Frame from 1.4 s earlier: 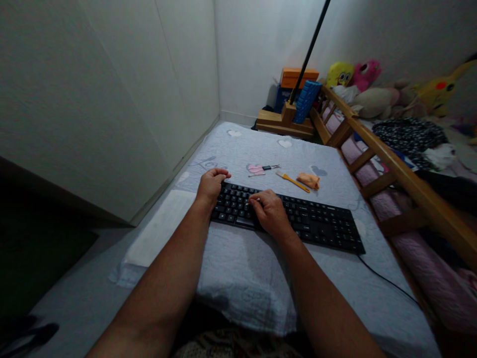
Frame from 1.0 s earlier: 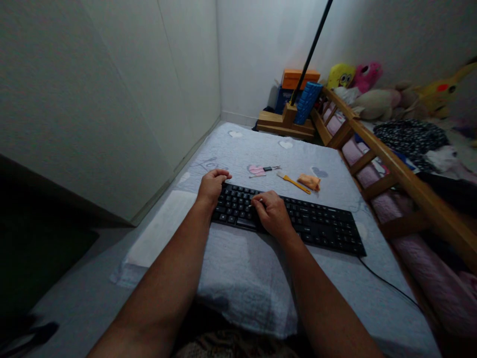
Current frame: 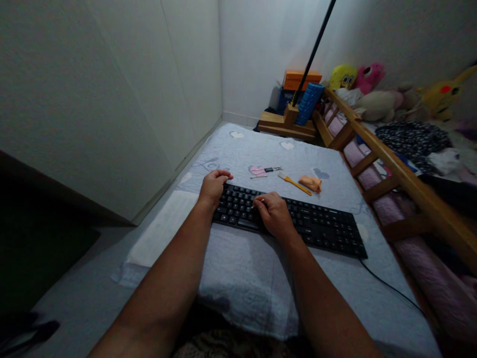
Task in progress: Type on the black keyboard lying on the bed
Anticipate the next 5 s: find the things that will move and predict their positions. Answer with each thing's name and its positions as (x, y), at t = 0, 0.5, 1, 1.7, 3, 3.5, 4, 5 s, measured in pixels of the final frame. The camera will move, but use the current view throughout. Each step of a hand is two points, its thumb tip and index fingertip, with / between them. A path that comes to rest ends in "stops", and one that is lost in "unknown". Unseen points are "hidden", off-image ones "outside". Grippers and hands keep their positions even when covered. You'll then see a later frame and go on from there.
small cotton swab: (260, 201) (258, 200) (254, 202) (254, 204) (260, 202) (258, 201) (253, 202) (247, 203)
right hand: (256, 202)/(252, 206) (254, 201)/(249, 205) (249, 203)/(245, 205) (250, 206)/(246, 210) (256, 202)/(252, 205) (254, 201)/(249, 204) (250, 202)/(244, 205) (244, 202)/(239, 204)

